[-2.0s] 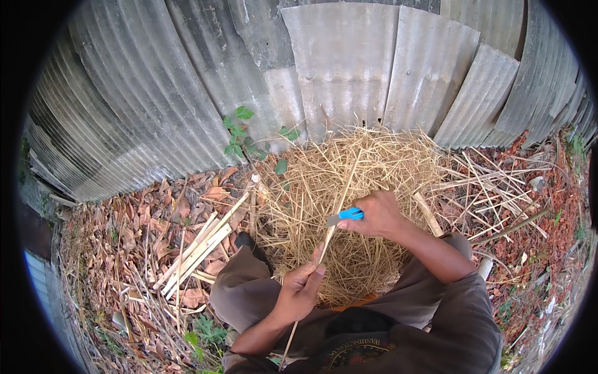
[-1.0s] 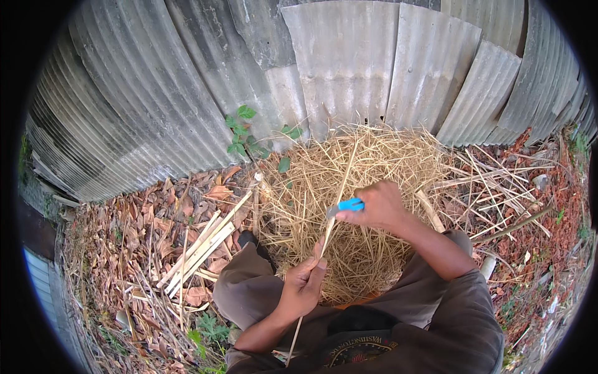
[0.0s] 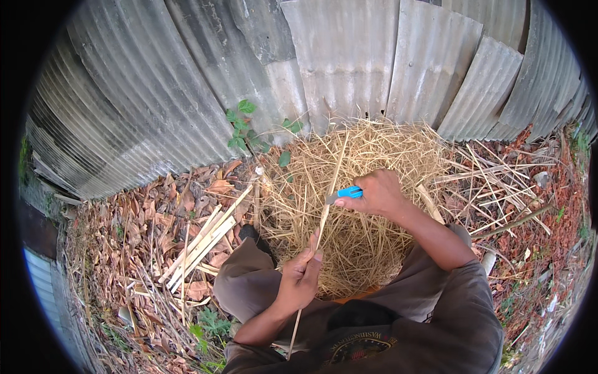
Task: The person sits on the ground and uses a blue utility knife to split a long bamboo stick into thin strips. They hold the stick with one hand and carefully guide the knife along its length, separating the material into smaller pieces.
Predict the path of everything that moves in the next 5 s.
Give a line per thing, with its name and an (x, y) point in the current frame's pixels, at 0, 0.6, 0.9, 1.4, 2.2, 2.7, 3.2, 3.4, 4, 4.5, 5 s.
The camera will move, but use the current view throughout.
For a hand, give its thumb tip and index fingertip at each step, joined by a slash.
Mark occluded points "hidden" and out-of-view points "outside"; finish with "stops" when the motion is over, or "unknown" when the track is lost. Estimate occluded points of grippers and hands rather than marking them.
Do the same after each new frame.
blue utility knife: (348, 193) (399, 137) (364, 184) (343, 204) (364, 172) (358, 200) (358, 172) (349, 190) (362, 163) (354, 172) (357, 164)
long bamboo strip: (318, 243) (339, 244) (330, 234) (320, 244) (326, 243) (324, 238) stops
left hand: (320, 258)/(319, 234) (334, 269)/(335, 245) (329, 258)/(327, 233) (321, 258)/(319, 233) (326, 257)/(326, 233) (320, 254)/(323, 231) (320, 259)/(322, 236) (318, 255)/(320, 233) stops
right hand: (337, 207)/(365, 197) (397, 133)/(409, 157) (350, 196)/(380, 190) (331, 217)/(362, 206) (352, 181)/(380, 184) (348, 207)/(376, 198) (343, 183)/(373, 182) (338, 203)/(367, 192) (346, 180)/(376, 181) (342, 181)/(372, 181) (343, 176)/(373, 172)

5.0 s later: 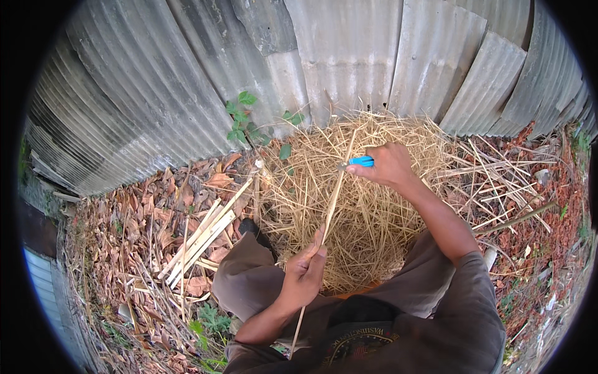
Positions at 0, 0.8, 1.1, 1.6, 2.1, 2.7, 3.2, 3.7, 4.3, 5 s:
blue utility knife: (360, 162) (395, 142) (360, 175) (362, 165) (348, 192) (347, 189) (346, 189) (349, 187) (378, 171) (374, 154)
long bamboo strip: (324, 238) (326, 235) (323, 237) (322, 237) (320, 241) (320, 237) (319, 239) (319, 244) (321, 243) (344, 227)
left hand: (324, 253)/(323, 228) (319, 258)/(322, 234) (319, 256)/(320, 231) (319, 259)/(320, 233) (318, 258)/(319, 231) (318, 258)/(317, 233) (317, 254)/(318, 228) (318, 251)/(316, 226) (317, 262)/(319, 239) (358, 216)/(363, 218)
right hand: (345, 173)/(376, 170) (379, 138)/(396, 159) (342, 196)/(374, 189) (343, 188)/(373, 188) (338, 205)/(367, 199) (333, 209)/(366, 202) (338, 201)/(368, 192) (339, 205)/(371, 190) (367, 172)/(382, 190) (362, 156)/(374, 174)

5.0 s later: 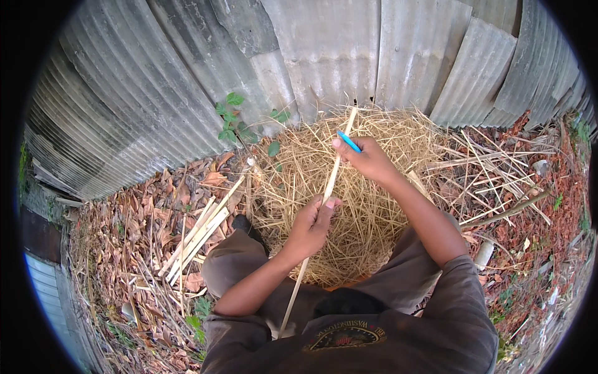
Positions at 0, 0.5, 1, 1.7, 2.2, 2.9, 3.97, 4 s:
blue utility knife: (349, 141) (341, 176) (354, 139) (332, 172) (327, 184) (345, 142) (414, 109) (415, 111)
long bamboo strip: (320, 213) (312, 217) (311, 228) (303, 222) (299, 223) (307, 224) (322, 243) (314, 237)
left hand: (333, 203)/(340, 205) (322, 211)/(326, 211) (318, 219)/(318, 218) (311, 212)/(317, 213) (305, 218)/(313, 221) (314, 216)/(317, 214) (323, 241)/(329, 242) (319, 239)/(326, 241)
right hand: (335, 144)/(351, 161) (330, 188)/(363, 182) (342, 144)/(374, 153) (321, 188)/(353, 173) (313, 199)/(344, 189) (334, 155)/(365, 147) (391, 100)/(408, 126) (396, 99)/(410, 126)

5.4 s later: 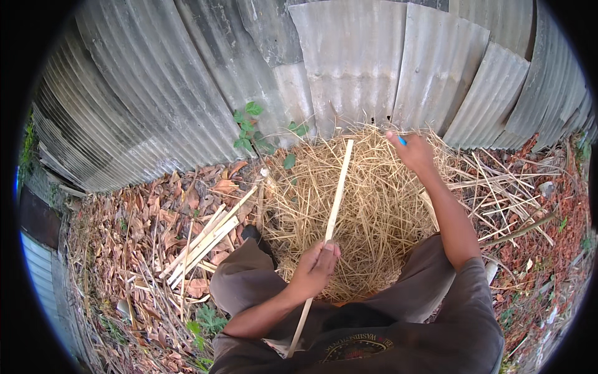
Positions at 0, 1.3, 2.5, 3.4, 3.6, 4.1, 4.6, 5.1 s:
blue utility knife: (401, 140) (336, 214) (387, 138) (344, 200) (345, 192) (369, 156) (356, 198) (347, 187)
long bamboo strip: (327, 243) (313, 239) (338, 247) (320, 237) (318, 239) (328, 247) (326, 243) (317, 236)
left hand: (330, 245)/(337, 255) (317, 239)/(327, 250) (338, 248)/(342, 255) (324, 244)/(327, 243) (324, 242)/(328, 246) (332, 256)/(335, 256) (328, 250)/(334, 245) (321, 240)/(324, 231)
right hand: (388, 133)/(407, 155) (323, 230)/(354, 215) (371, 134)/(395, 155) (331, 217)/(364, 204) (336, 205)/(369, 193) (355, 160)/(382, 168) (340, 216)/(371, 201) (335, 201)/(368, 187)

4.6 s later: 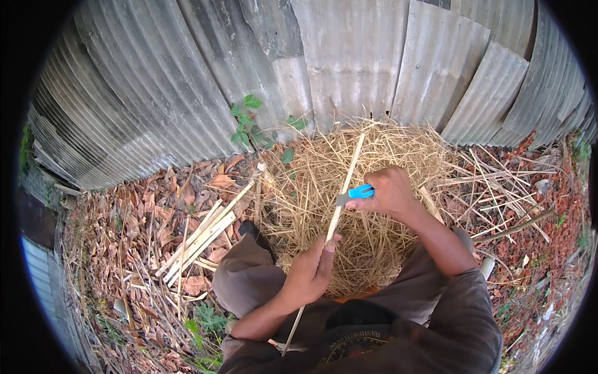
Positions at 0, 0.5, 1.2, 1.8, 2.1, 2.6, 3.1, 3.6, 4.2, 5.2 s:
blue utility knife: (358, 193) (348, 182) (357, 198) (345, 204) (352, 184) (351, 176) (407, 132) (350, 204) (346, 206) (362, 148)
left hand: (331, 246)/(337, 240) (324, 236)/(327, 226) (332, 242)/(338, 231) (326, 246)/(328, 232) (325, 249)/(328, 236) (324, 241)/(329, 234) (328, 247)/(336, 240) (331, 240)/(345, 251) (320, 241)/(330, 259) (325, 234)/(329, 254)
right hand: (343, 211)/(372, 196) (337, 196)/(370, 182) (348, 206)/(376, 194) (337, 211)/(368, 198) (341, 196)/(371, 187) (341, 191)/(369, 175) (392, 123)/(406, 146) (340, 217)/(369, 206) (336, 210)/(363, 202) (349, 158)/(375, 162)

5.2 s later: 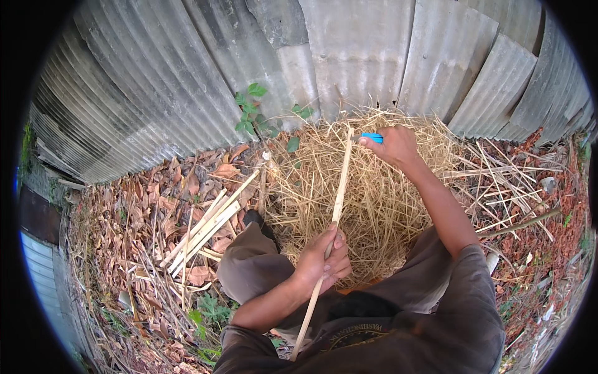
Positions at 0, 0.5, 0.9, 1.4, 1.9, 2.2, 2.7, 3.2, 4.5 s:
blue utility knife: (370, 137) (356, 189) (352, 184) (359, 156) (362, 188) (356, 187) (360, 167) (382, 155) (426, 120)
long bamboo strip: (331, 239) (328, 233) (328, 236) (329, 238) (327, 228) (332, 230) (332, 235) (328, 230) (355, 250)
left hand: (331, 225)/(335, 245) (324, 227)/(331, 250) (330, 230)/(333, 250) (331, 232)/(334, 251) (324, 228)/(339, 218) (336, 236)/(341, 218) (337, 235)/(343, 222) (331, 237)/(336, 219) (351, 257)/(359, 238)
right hand: (356, 147)/(383, 153) (345, 197)/(372, 190) (341, 198)/(369, 187) (348, 165)/(378, 163) (349, 199)/(376, 190) (344, 203)/(371, 189) (351, 176)/(378, 167) (369, 158)/(390, 169) (407, 108)/(419, 134)

